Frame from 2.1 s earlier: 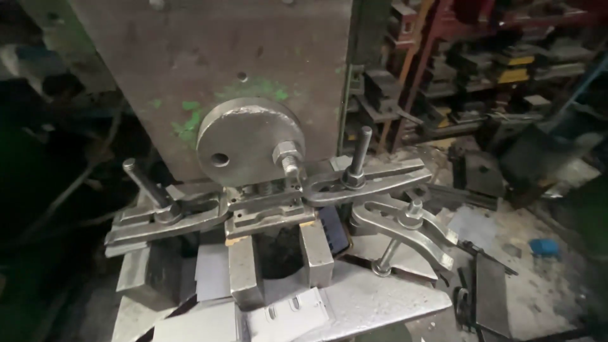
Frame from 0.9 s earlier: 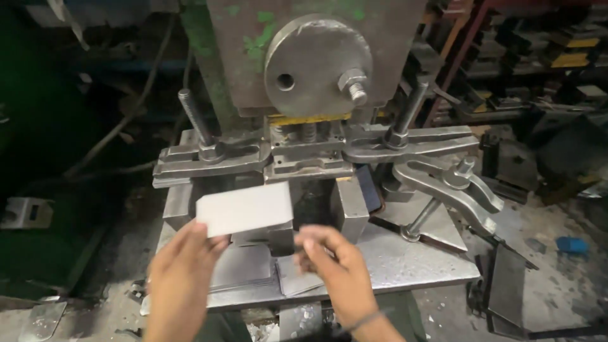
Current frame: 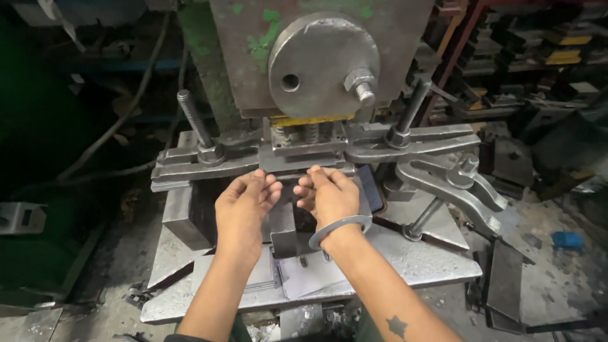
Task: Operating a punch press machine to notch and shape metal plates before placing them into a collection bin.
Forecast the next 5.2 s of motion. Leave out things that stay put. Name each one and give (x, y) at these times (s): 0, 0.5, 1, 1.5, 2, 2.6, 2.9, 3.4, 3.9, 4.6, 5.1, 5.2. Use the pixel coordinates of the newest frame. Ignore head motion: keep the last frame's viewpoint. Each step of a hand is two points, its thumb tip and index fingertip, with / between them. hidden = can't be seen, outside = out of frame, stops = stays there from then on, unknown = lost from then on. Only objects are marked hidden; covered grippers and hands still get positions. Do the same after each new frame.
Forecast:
thin rectangular metal plate: (298, 160) (302, 159) (297, 177) (291, 171) (290, 161) (304, 161) (304, 161) (309, 194) (321, 269) stops
thin rectangular metal plate: (247, 272) (247, 272) (247, 272) (247, 272) (247, 272) (247, 272) (247, 272) (247, 272) (247, 272) (241, 241) (301, 165) (299, 164)
left hand: (258, 174)/(262, 172) (261, 172)/(264, 169) (276, 194)/(283, 198) (258, 181)/(266, 182) (252, 173)/(256, 173) (266, 173)/(270, 173) (266, 171)/(271, 173) (245, 205)/(249, 201) (204, 285)/(190, 276) (198, 256)/(211, 247) (269, 174)/(274, 171) (267, 172)/(272, 172)
right hand: (317, 167)/(311, 171) (318, 167)/(313, 170) (305, 192)/(301, 174) (314, 177)/(311, 179) (319, 166)/(315, 170) (330, 167)/(323, 170) (328, 167)/(322, 169) (322, 204)/(318, 216) (335, 283)/(330, 286) (317, 268)/(307, 258) (320, 165)/(316, 168) (320, 165)/(316, 168)

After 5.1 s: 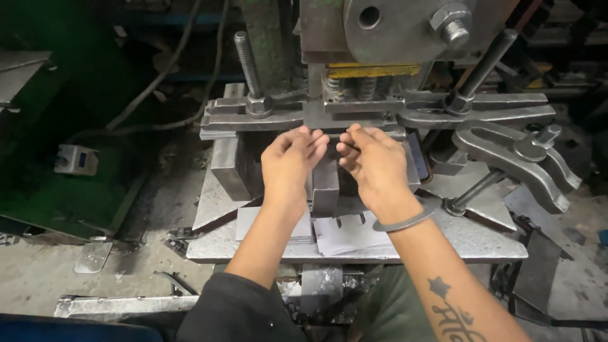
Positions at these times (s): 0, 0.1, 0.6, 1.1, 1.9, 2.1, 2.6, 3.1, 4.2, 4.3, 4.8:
thin rectangular metal plate: (344, 118) (342, 117) (346, 117) (342, 134) (344, 115) (346, 117) (345, 120) (359, 212) (350, 231) (348, 230) (344, 234)
thin rectangular metal plate: (273, 224) (273, 224) (273, 224) (273, 224) (273, 224) (273, 224) (273, 224) (273, 224) (257, 221) (252, 216) (336, 133)
left hand: (303, 130)/(307, 129) (301, 128)/(306, 129) (304, 127)/(309, 130) (327, 151)/(332, 157) (301, 128)/(306, 128) (302, 127)/(307, 129) (303, 128)/(306, 132) (238, 230)/(232, 220) (214, 223)/(219, 225) (198, 215)/(205, 216) (286, 139)/(294, 145)
right hand: (357, 126)/(352, 130) (356, 126)/(352, 130) (358, 126)/(354, 132) (349, 142)/(344, 135) (362, 124)/(361, 128) (362, 125)/(362, 129) (361, 126)/(359, 131) (376, 230)/(369, 232) (349, 241)/(338, 253) (350, 239)/(337, 252) (353, 160)/(345, 154)

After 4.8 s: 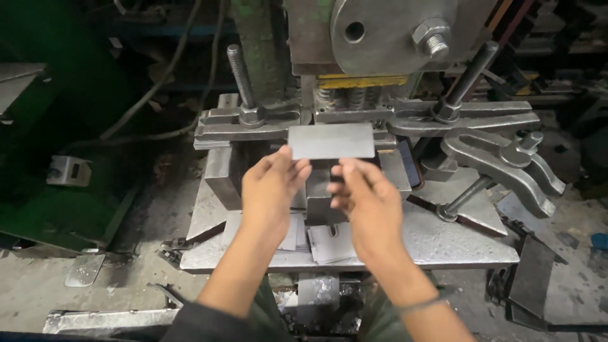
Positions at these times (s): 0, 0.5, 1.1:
thin rectangular metal plate: (331, 142) (336, 126) (339, 128)
left hand: (283, 148)/(291, 154) (296, 135)/(298, 136) (297, 136)/(302, 136)
right hand: (348, 168)/(341, 161) (350, 132)/(347, 136) (349, 138)/(345, 143)

